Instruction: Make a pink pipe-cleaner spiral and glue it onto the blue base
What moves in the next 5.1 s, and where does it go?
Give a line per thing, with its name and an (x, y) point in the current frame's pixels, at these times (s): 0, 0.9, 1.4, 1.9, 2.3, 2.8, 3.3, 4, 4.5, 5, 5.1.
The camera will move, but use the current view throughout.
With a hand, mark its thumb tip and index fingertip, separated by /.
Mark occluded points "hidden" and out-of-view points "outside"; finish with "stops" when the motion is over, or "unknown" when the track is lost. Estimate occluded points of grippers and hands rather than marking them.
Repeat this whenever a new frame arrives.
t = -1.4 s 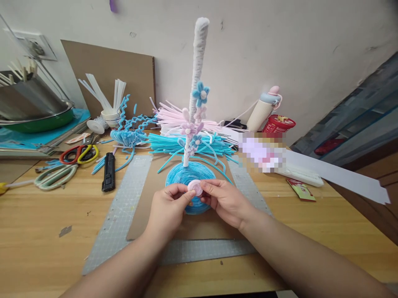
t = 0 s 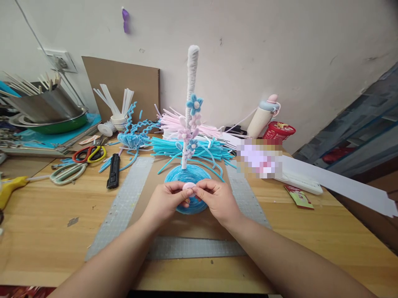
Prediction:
pink pipe-cleaner spiral: (189, 188) (185, 192) (182, 189) (184, 189) (180, 187) (178, 186) (173, 180) (155, 172) (159, 174) (166, 176) (169, 177)
bunch of pink pipe cleaners: hidden hidden hidden (191, 86) (245, 66) (228, 183) (222, 192) stops
single pink pipe cleaner: hidden hidden hidden hidden hidden hidden (240, 138) (196, 189) (198, 190) (209, 170) (217, 152)
left hand: (197, 190)/(196, 191) (195, 191)/(191, 201) (191, 187)/(189, 197) (192, 188)/(189, 199) (189, 184)/(186, 196) (189, 185)/(186, 191) (181, 179)/(180, 181) (162, 169)/(158, 171) (166, 170)/(164, 179) (172, 175)/(174, 188) (176, 177)/(178, 191)
right hand: (193, 188)/(192, 193) (213, 128)/(212, 133) unknown

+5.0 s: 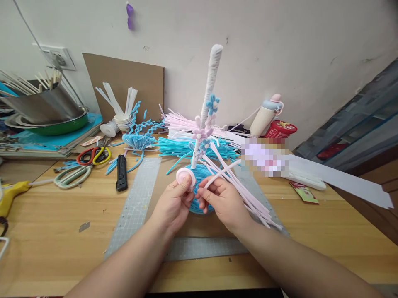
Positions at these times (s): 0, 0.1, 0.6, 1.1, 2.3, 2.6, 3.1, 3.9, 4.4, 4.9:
pink pipe-cleaner spiral: (185, 176) (187, 177) (192, 182) (190, 179) (197, 191) (202, 197) (206, 200) (210, 191) (209, 190) (200, 185)
single pink pipe cleaner: (227, 169) (234, 150) (222, 143) (244, 160) (228, 165) (213, 201) (210, 213) (206, 179) (206, 181) (212, 192)
left hand: (192, 175)/(192, 187) (195, 176)/(196, 190) (200, 180)/(200, 191) (198, 179)/(196, 187) (207, 190)/(204, 196) (210, 197)/(207, 204) (214, 202)/(210, 210) (211, 188)/(205, 192) (213, 190)/(209, 191) (207, 183)/(203, 188)
right hand: (197, 188)/(200, 188) (195, 191)/(197, 190) (190, 193)/(193, 200) (200, 183)/(200, 189) (220, 183)/(232, 192) (214, 187)/(217, 187) (207, 194)/(211, 197) (211, 185)/(213, 191) (212, 185)/(214, 190) (215, 181)/(220, 187)

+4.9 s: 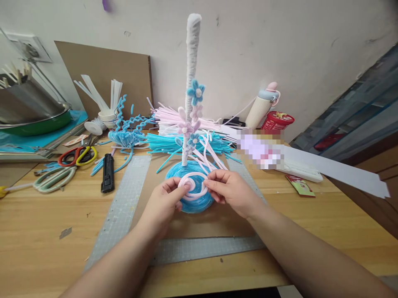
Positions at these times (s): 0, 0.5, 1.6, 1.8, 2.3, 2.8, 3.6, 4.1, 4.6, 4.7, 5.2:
pink pipe-cleaner spiral: (187, 185) (191, 194) (195, 188) (194, 188) (195, 190) (196, 194) (197, 196) (201, 187) (199, 187) stops
single pink pipe cleaner: (200, 192) (195, 210) (196, 175) stops
left hand: (193, 183)/(191, 188) (199, 193)/(195, 188) (199, 188)/(194, 192) (198, 187)/(193, 191) (200, 190)/(196, 195) (197, 187)/(193, 193) (191, 184)/(187, 192) (201, 192)/(197, 198) (202, 190)/(197, 195) stops
right hand: (203, 180)/(209, 186) (197, 188)/(201, 196) (198, 183)/(197, 189) (195, 187)/(197, 192) (198, 186)/(197, 192) (196, 192)/(198, 199) (196, 194)/(200, 200) (201, 184)/(202, 190) (199, 186)/(200, 194) (199, 187)/(201, 195) (198, 185)/(203, 199)

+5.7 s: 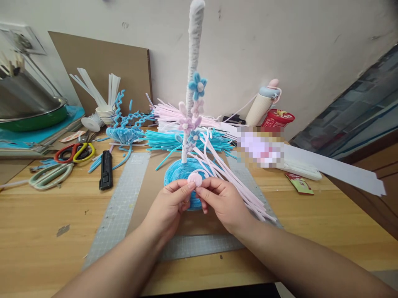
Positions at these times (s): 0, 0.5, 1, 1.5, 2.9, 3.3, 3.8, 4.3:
pink pipe-cleaner spiral: (195, 180) (195, 181) (196, 182) (196, 185) (216, 162) (201, 181) (194, 203) (211, 178)
single pink pipe cleaner: (201, 171) (201, 172) (199, 172) (198, 172) (204, 183) (199, 202) (183, 182) outside
left hand: (196, 182)/(193, 192) (198, 184)/(192, 197) (199, 187)/(195, 188) (198, 187)/(190, 197) (198, 175)/(197, 178) (198, 179)/(194, 182) (165, 158)/(160, 165) (16, 166)/(12, 167)
right hand: (195, 187)/(198, 194) (198, 184)/(199, 189) (199, 182)/(200, 187) (199, 184)/(201, 191) (218, 162)/(218, 168) (204, 181)/(200, 186) (194, 201)/(193, 210) (212, 179)/(209, 185)

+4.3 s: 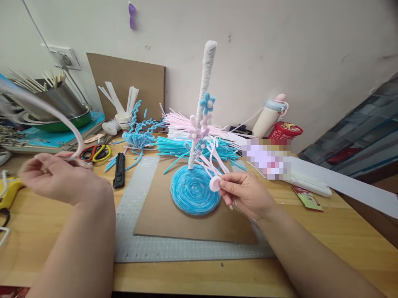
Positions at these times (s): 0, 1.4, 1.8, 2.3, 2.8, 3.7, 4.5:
pink pipe-cleaner spiral: (216, 184) (203, 187) (192, 176) (197, 181) stops
single pink pipe cleaner: (56, 114) (198, 250) (213, 246) (226, 249) (232, 235) (200, 214) (208, 159)
left hand: (59, 161)/(59, 162) (208, 189)/(206, 193) (197, 179)/(197, 186) (203, 183)/(203, 191) (204, 185)/(202, 193) (204, 186)/(203, 194) (205, 188)/(208, 193)
right hand: (217, 185)/(214, 190) (200, 197)/(197, 199) (208, 191)/(207, 193) (205, 195)/(203, 197) (207, 189)/(205, 192) (203, 193)/(202, 195) (215, 209)/(211, 215)

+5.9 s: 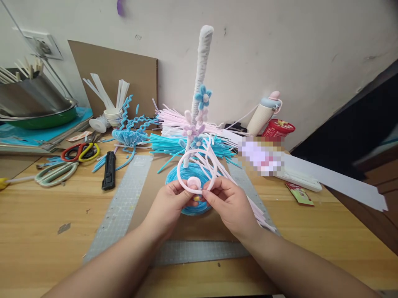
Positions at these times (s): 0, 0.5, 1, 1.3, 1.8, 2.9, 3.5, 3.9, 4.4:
pink pipe-cleaner spiral: (193, 184) (195, 184) (196, 185) (196, 186) (197, 187) (200, 189) (198, 192) (195, 210) (202, 198)
single pink pipe cleaner: (198, 151) (196, 155) (195, 153) (196, 156) (191, 156) (183, 158) (172, 159) (179, 225) (196, 225)
left hand: (201, 187)/(201, 188) (201, 188)/(200, 190) (203, 189)/(200, 193) (203, 190)/(200, 198) (203, 193)/(202, 200) (207, 196)/(209, 199) (205, 202)/(202, 197) (174, 183)/(183, 176) (196, 192)/(194, 202)
right hand: (201, 192)/(206, 193) (197, 195)/(198, 197) (199, 192)/(201, 196) (200, 190)/(203, 196) (200, 191)/(205, 200) (203, 189)/(205, 198) (201, 191)/(202, 200) (194, 207)/(205, 216) (201, 196)/(207, 203)

